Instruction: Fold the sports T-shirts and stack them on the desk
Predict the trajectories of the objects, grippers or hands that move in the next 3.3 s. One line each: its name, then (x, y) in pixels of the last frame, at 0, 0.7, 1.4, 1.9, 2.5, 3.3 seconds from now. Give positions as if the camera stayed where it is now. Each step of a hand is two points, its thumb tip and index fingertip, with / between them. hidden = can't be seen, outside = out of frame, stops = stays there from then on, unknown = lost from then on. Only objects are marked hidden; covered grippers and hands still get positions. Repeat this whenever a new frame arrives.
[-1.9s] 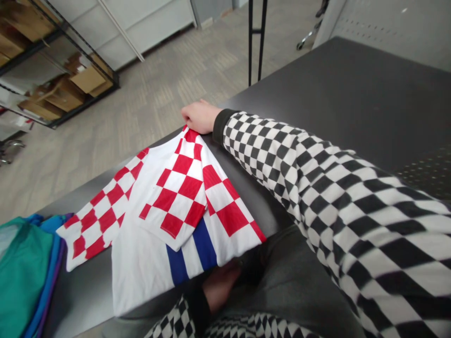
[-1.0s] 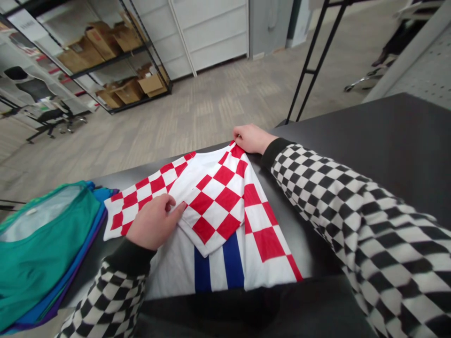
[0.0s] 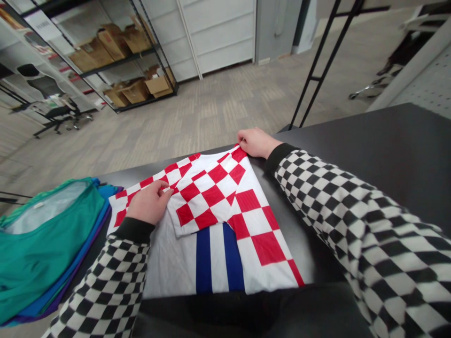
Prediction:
red and white checkered sports T-shirt: (211, 223) (218, 226) (214, 220) (214, 222) (213, 219) (204, 229)
left hand: (171, 190)/(168, 189) (223, 207)/(218, 183) (208, 204)/(200, 180) (209, 202)/(201, 179) (193, 189)/(188, 172) (262, 315)/(258, 300)
right hand: (241, 142)/(238, 145) (230, 145)/(231, 139) (233, 141)/(239, 136) (250, 193)/(241, 189) (253, 194)/(246, 183) (254, 193)/(247, 183)

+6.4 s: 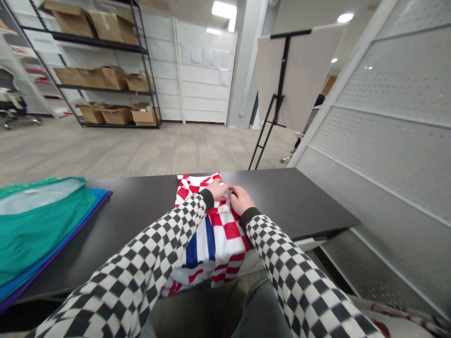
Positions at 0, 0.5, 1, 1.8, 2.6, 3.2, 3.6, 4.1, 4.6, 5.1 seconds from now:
red and white checkered sports T-shirt: (211, 227) (203, 224) (205, 224) (204, 224) (204, 227) (205, 225) stops
left hand: (229, 185)/(226, 183) (180, 179)/(181, 174) (180, 179)/(179, 181) (196, 189)/(199, 183) (194, 189)/(197, 183) (194, 190)/(198, 182) (196, 190)/(200, 181) (199, 188)/(198, 178) (195, 187)/(192, 177) (194, 184)/(192, 174)
right hand: (232, 194)/(227, 189) (227, 196)/(224, 184) (233, 194)/(231, 189) (226, 197)/(228, 199) (231, 188)/(230, 190) (227, 182)/(229, 187) (228, 181)/(226, 178) (222, 184)/(220, 178) (225, 184)/(224, 178) (227, 180)/(227, 173)

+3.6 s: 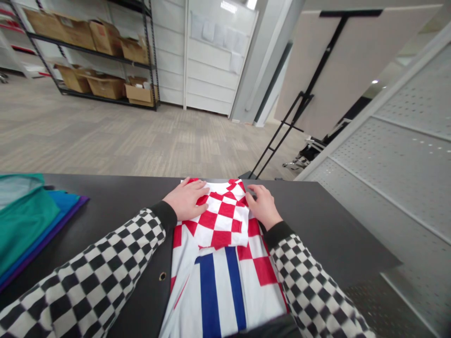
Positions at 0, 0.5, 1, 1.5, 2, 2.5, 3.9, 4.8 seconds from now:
red and white checkered sports T-shirt: (218, 253) (220, 252) (218, 253) (218, 249) (220, 245) (217, 252) (218, 259) (216, 264)
left hand: (208, 205)/(213, 191) (213, 203)/(210, 187) (207, 199)/(202, 183) (207, 196)/(202, 179) (206, 204)/(205, 205) (206, 204)/(205, 206) (209, 212)/(212, 208) (203, 248)/(204, 248)
right hand: (248, 194)/(244, 190) (240, 198)/(237, 189) (244, 198)/(240, 188) (247, 194)/(246, 184) outside outside outside outside

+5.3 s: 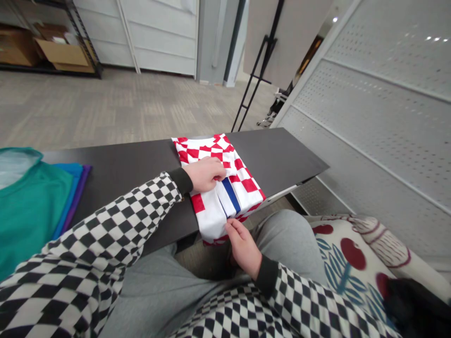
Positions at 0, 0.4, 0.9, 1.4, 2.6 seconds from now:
left hand: (212, 180)/(216, 183) (212, 184)/(212, 185) (209, 182)/(212, 183) (216, 196)/(223, 198) (206, 192)/(212, 191)
right hand: (226, 222)/(222, 228) (227, 222)/(224, 228) (224, 223)/(221, 230) (237, 219)/(241, 225) (245, 222)/(248, 228)

